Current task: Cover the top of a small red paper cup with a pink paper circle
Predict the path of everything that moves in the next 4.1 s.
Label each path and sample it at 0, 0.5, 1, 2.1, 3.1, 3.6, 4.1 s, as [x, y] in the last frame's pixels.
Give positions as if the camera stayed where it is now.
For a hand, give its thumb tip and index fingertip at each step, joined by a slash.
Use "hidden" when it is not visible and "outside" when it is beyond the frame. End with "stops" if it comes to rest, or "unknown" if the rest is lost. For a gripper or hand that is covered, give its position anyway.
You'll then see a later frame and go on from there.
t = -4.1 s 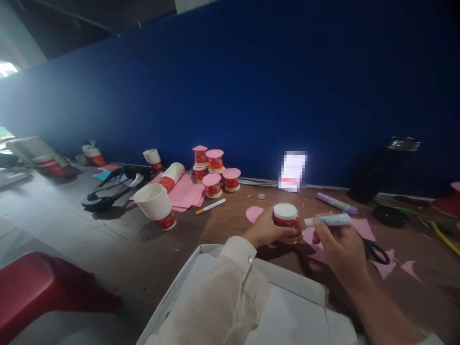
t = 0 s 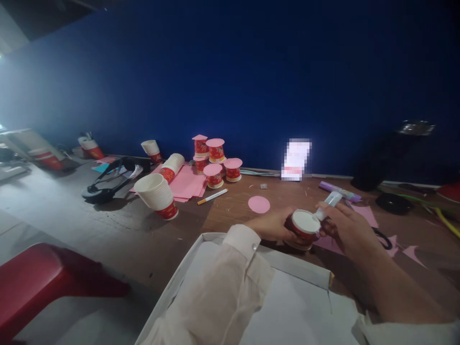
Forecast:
small red paper cup: [303, 228] [303, 229] [302, 228] [294, 216] stops
light blue glue stick: [328, 205] [328, 206] [340, 201] [323, 213] stops
left hand: [312, 252]/[316, 224] [312, 253]/[317, 225] [316, 252]/[315, 229] [250, 195]/[251, 193] [250, 200]/[249, 199] [263, 196]/[262, 189] [269, 212]/[262, 198]
right hand: [318, 201]/[317, 212] [314, 203]/[313, 204] [332, 196]/[321, 194] [316, 213]/[312, 205] [315, 212]/[314, 205] [319, 216]/[315, 207] [282, 239]/[268, 235]

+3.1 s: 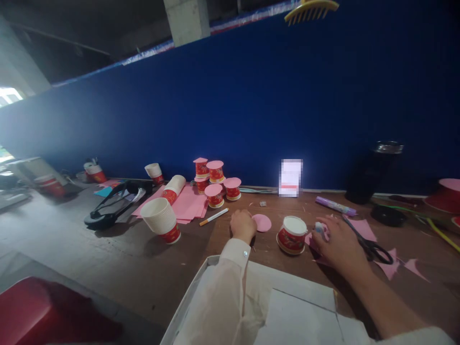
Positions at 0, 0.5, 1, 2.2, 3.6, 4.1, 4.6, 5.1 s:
pink paper circle: [262, 223] [266, 223] [264, 225] [263, 230] [289, 210] [300, 214] [300, 211] [294, 206]
left hand: [251, 219]/[250, 218] [263, 214]/[262, 207] [270, 230]/[263, 215] [265, 235]/[261, 226] [268, 194]/[274, 208] [287, 203]/[281, 211] [289, 205]/[280, 210] [279, 205]/[271, 208]
right hand: [314, 229]/[313, 221] [316, 233]/[312, 224] [285, 259]/[271, 255] [282, 259]/[269, 257] [311, 231]/[307, 215] [320, 223]/[315, 217] [314, 217]/[314, 214] [312, 229]/[310, 219]

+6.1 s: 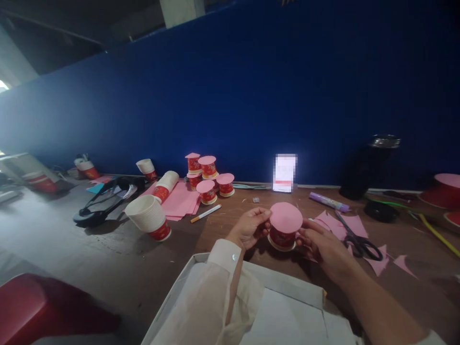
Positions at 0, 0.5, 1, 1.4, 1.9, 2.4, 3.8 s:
left hand: [276, 210]/[268, 216] [277, 212]/[269, 217] [277, 213]/[269, 217] [276, 212]/[272, 218] [280, 213]/[269, 222] [279, 215]/[272, 221] [280, 212]/[282, 215]
right hand: [295, 229]/[292, 222] [299, 225]/[292, 217] [299, 218]/[303, 229] [295, 221]/[300, 227] [293, 222]/[296, 225] [293, 222]/[296, 224] [294, 218]/[284, 213]

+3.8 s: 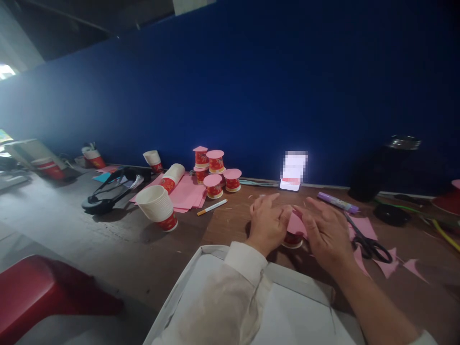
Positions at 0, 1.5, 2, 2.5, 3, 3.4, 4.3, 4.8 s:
left hand: [289, 209]/[291, 213] [280, 206]/[273, 196] [279, 204]/[276, 199] [282, 207]/[278, 200] [283, 207]/[279, 200] [282, 208]/[280, 199] [289, 211]/[294, 209] [289, 210]/[294, 211]
right hand: [305, 216]/[293, 210] [311, 217]/[314, 201] [312, 217]/[309, 203] [309, 216]/[309, 205] [308, 216]/[309, 204] [309, 216]/[307, 204] [299, 225]/[300, 211] [298, 224]/[299, 211]

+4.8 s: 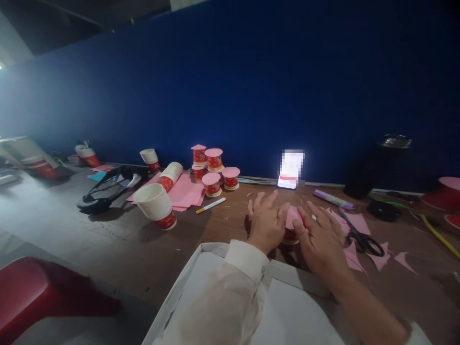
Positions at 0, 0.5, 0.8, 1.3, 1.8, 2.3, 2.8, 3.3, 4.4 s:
left hand: [287, 207]/[292, 208] [290, 213]/[272, 188] [295, 222]/[278, 193] [293, 223]/[279, 195] [294, 222]/[279, 197] [295, 221]/[279, 198] [286, 207]/[279, 196] [286, 209]/[278, 197] [284, 206]/[278, 194]
right hand: [296, 220]/[297, 208] [296, 219]/[309, 201] [292, 221]/[306, 202] [295, 221]/[305, 201] [295, 220]/[305, 203] [297, 220]/[306, 203] [306, 217]/[309, 203] [303, 218]/[310, 203] [306, 215]/[310, 200]

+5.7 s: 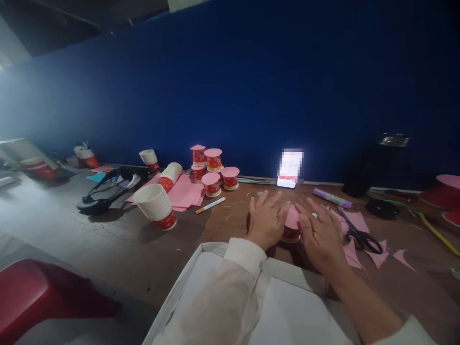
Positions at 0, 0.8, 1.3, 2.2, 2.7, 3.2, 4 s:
small red paper cup: [290, 233] [290, 233] [290, 233] [290, 233] [289, 233] [286, 223] [289, 227]
pink paper circle: [293, 217] [293, 217] [293, 218] [293, 219] [293, 217] [288, 208] [291, 210]
left hand: [288, 207]/[295, 205] [286, 206]/[291, 202] [289, 209]/[292, 205] [287, 208]/[290, 203] [301, 231]/[271, 193] [292, 223]/[282, 201] [289, 218]/[282, 194]
right hand: [301, 216]/[294, 205] [305, 212]/[294, 203] [303, 212]/[292, 204] [302, 210]/[291, 206] [346, 206]/[336, 193] [329, 205]/[318, 201] [305, 215]/[300, 200]

